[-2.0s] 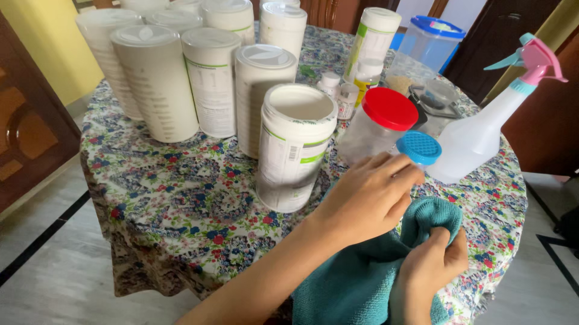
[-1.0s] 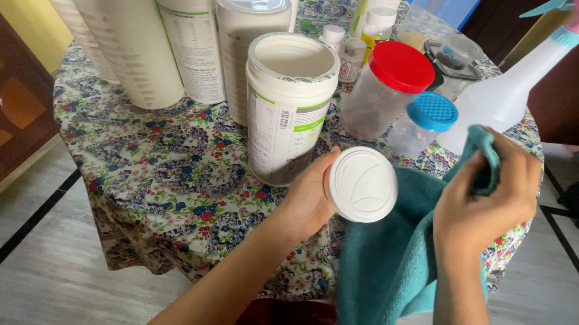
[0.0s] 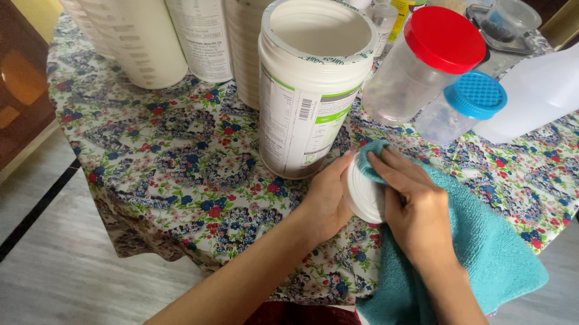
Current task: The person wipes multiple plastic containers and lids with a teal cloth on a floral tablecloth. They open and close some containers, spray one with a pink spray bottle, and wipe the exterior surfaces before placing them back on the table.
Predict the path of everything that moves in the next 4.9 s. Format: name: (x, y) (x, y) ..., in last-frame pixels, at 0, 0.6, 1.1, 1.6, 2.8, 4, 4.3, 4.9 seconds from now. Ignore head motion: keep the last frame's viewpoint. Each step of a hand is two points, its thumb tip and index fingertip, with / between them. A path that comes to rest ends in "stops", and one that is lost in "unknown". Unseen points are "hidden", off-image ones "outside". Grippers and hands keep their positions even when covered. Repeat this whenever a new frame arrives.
teal cloth: (470, 244) (480, 252) (492, 259) (473, 246) (487, 257) (439, 302) stops
white leaf-embossed lid: (365, 190) (373, 186) (370, 186) (370, 166) (377, 159) (558, 89) outside (331, 14)
left hand: (347, 153)/(375, 153) (348, 153)/(375, 155) (345, 152)/(374, 155) (346, 152)/(373, 157) (343, 138)/(383, 139) outside (578, 92)/outside (321, 63)/outside
right hand: (389, 182)/(374, 155) (400, 178)/(388, 156) (409, 214)/(395, 192) (384, 224)/(364, 203) (381, 209)/(377, 193) outside/(554, 4) unknown

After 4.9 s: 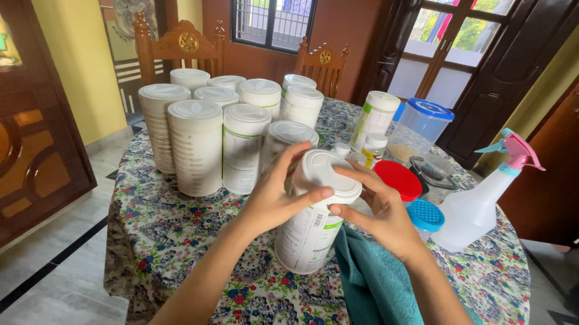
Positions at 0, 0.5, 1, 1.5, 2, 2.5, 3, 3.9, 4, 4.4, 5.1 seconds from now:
white container with green-striped label: (309, 229) (321, 223) (319, 228) (316, 227) (321, 228) (319, 227) (319, 226) (322, 228) (323, 228) (266, 201) (223, 174)
white leaf-embossed lid: (330, 175) (334, 185) (333, 186) (330, 188) (335, 188) (334, 190) (333, 188) (334, 190) (334, 189) (278, 160) (228, 137)
left hand: (328, 196)/(308, 144) (338, 240)/(310, 169) (341, 239)/(314, 174) (339, 240)/(311, 174) (338, 239)/(310, 171) (339, 240)/(312, 173) (341, 240)/(312, 173) (339, 246)/(305, 185) (329, 262)/(289, 196) (265, 240)/(238, 177) (225, 200)/(194, 161)
right hand: (335, 213)/(336, 170) (340, 219)/(337, 177) (334, 217)/(360, 177) (337, 222)/(374, 192) (321, 212)/(370, 177) (309, 207)/(363, 166) (332, 218)/(389, 169) (318, 221)/(355, 172) (310, 235)/(344, 181) (262, 232)/(286, 180) (225, 196)/(249, 165)

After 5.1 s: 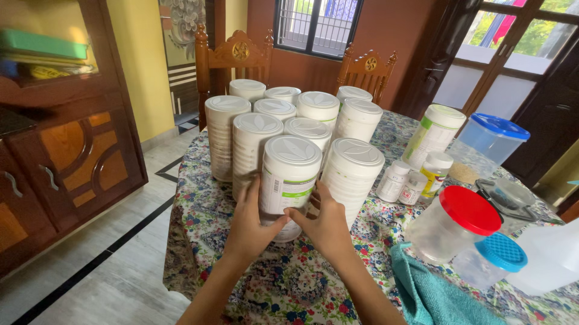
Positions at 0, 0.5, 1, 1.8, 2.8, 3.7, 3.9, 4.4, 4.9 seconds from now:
white and green ShakeMate container: (431, 137) (431, 137) (431, 137) (431, 137) (443, 104) (434, 199) (402, 238) (396, 259) (379, 262)
white leaf-embossed lid: (445, 115) (445, 115) (445, 115) (445, 115) (458, 83) (464, 154) (429, 203) (427, 215) (402, 215)
left hand: (289, 216)/(259, 174) (324, 184)/(316, 156) (411, 146)/(403, 116) (390, 146)/(370, 135) (392, 144)/(373, 138) (443, 227)/(406, 160) (416, 271)/(388, 195) (408, 296)/(373, 230) (405, 305)/(366, 233)
right hand: (288, 212)/(311, 181) (333, 188)/(342, 176) (434, 148)/(442, 138) (444, 136)/(463, 113) (440, 91)/(473, 78) (456, 167)/(470, 140) (418, 221)/(435, 190) (416, 249)/(430, 193) (373, 223)/(398, 189)

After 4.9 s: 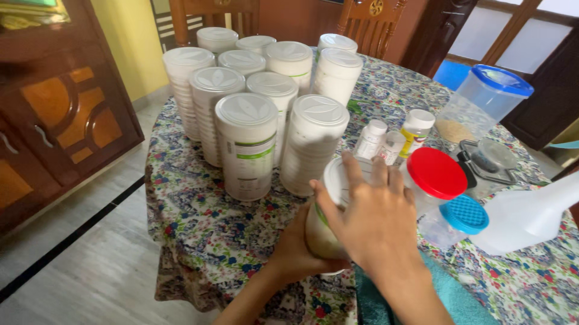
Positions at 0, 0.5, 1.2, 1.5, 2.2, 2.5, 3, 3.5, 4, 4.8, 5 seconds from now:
white and green ShakeMate container: (327, 226) (319, 236) (336, 231) (325, 240) (331, 233) (332, 232) (339, 220) (318, 219) (320, 215) stops
white leaf-embossed lid: (348, 181) (328, 207) (336, 204) (329, 205) (346, 198) (350, 197) (410, 160) (376, 198) (356, 220) stops
spray bottle with pink head: (520, 218) (520, 218) (520, 218) (520, 218) (520, 218) (520, 218) (520, 218) (520, 218) (520, 218) (520, 218) (536, 208)
left hand: (348, 267)/(325, 197) (331, 276)/(325, 205) (332, 275)/(324, 200) (334, 276)/(327, 205) (335, 276)/(326, 199) (335, 275)/(325, 202) (335, 271)/(322, 203) (318, 273)/(299, 204) (348, 249)/(306, 196) outside/(541, 163) (568, 197)/(531, 156)
right hand: (317, 189)/(350, 154) (320, 234)/(312, 191) (327, 178)/(327, 176) (303, 214)/(317, 170) (323, 227)/(342, 164) (333, 229)/(332, 166) (440, 137)/(405, 123) (365, 199)/(352, 194) (403, 188)/(402, 182) outside (572, 174)/outside

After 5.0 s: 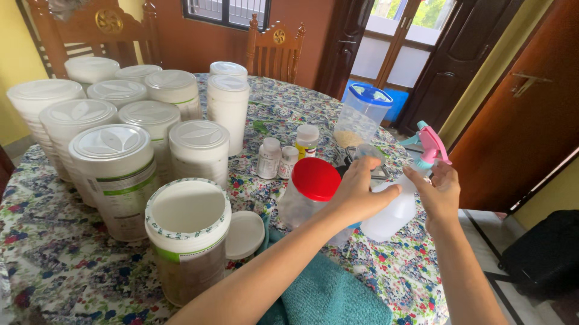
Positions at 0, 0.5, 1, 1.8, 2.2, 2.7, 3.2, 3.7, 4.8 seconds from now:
spray bottle with pink head: (398, 200) (410, 205) (390, 278) outside outside outside outside outside (400, 274)
left hand: (397, 190)/(375, 160) (394, 185)/(375, 158) (325, 202)/(319, 171) (130, 242)/(149, 225) (130, 251)/(150, 229) (160, 253)/(167, 244) (140, 249)/(154, 238) (161, 251)/(171, 238) outside/(388, 236)
right hand: (407, 171)/(436, 161) (433, 154)/(438, 158) (367, 177)/(370, 161) (237, 271)/(261, 242) (235, 271)/(262, 237) (212, 283)/(237, 273) (212, 292)/(227, 273) (205, 292)/(228, 283) (397, 166)/(401, 163)

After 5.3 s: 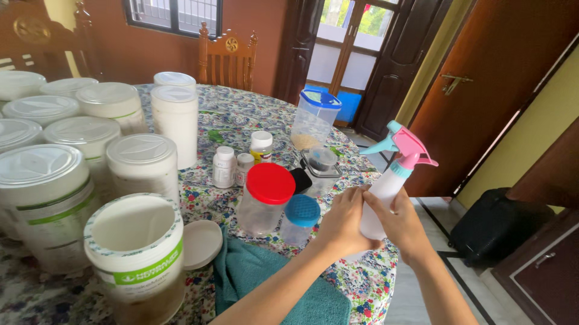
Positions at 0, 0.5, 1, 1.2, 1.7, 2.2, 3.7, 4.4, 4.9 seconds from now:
teal cloth: (271, 275) (271, 275) (271, 275) (271, 275) (294, 315) (269, 312) (257, 312) (254, 317) (261, 315)
white and green ShakeMate container: (140, 264) (140, 264) (140, 264) (140, 264) (140, 264) (160, 264) (188, 260) (180, 264) (177, 276)
spray bottle with pink head: (380, 200) (366, 194) (354, 212) stops
left hand: (380, 245)/(364, 185) (359, 232)/(348, 192) (336, 219)/(336, 219) (296, 210)/(291, 207) (115, 280)/(6, 210) (144, 320)/(121, 243) (150, 284)/(168, 266) (148, 286)/(152, 271) (127, 288)/(176, 279)
right hand: (367, 194)/(373, 186) (358, 200)/(371, 197) (340, 235)/(344, 229) (284, 252)/(287, 248) (208, 259)/(222, 250) (265, 232)/(269, 244) outside/(152, 267) (111, 322)/(145, 263) (143, 281)/(182, 236)

